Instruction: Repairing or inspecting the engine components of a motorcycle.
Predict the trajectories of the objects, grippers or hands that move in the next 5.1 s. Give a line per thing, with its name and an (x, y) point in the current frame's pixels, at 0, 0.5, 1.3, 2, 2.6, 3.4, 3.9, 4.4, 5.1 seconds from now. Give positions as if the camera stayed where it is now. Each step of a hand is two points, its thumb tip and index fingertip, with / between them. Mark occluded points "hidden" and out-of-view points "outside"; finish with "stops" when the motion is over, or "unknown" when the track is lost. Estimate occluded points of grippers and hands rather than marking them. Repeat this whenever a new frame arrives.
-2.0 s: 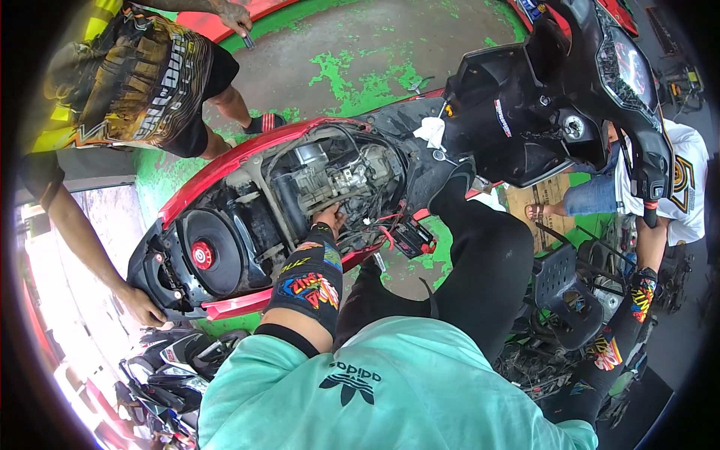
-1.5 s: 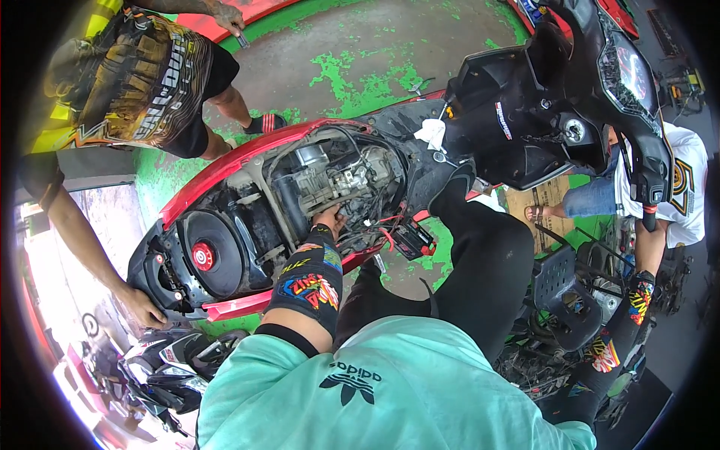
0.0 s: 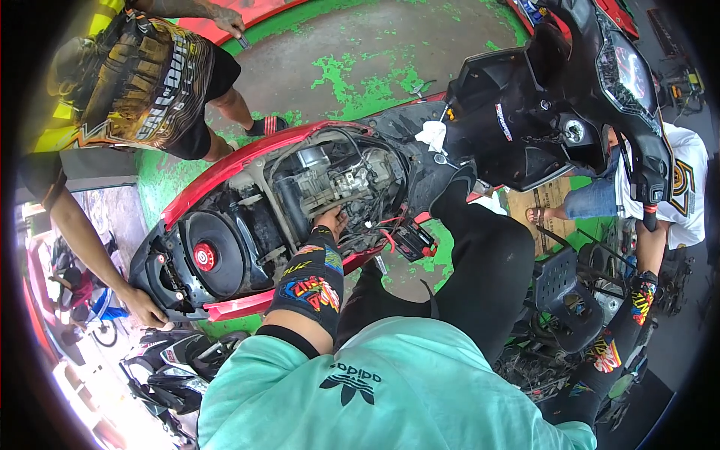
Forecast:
left hand: (338, 207)/(337, 205) (338, 206)/(337, 205) (331, 183)/(335, 190) (336, 179)/(335, 178) (332, 178)/(331, 177) (334, 178)/(331, 177) stops

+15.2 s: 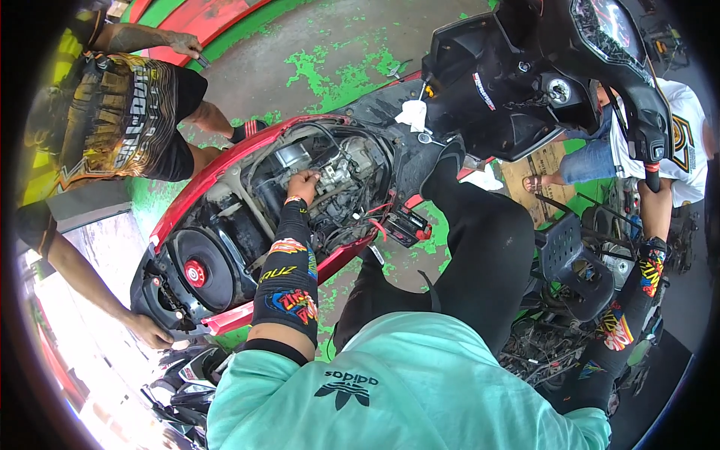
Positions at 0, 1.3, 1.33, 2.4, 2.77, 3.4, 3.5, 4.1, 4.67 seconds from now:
left hand: (318, 176)/(318, 175) (318, 174)/(317, 173) (318, 174)/(317, 173) (317, 175)/(318, 173) (321, 174)/(315, 177) (318, 176)/(318, 175) (318, 176)/(318, 175) (300, 196)/(297, 200) (313, 202)/(317, 202)

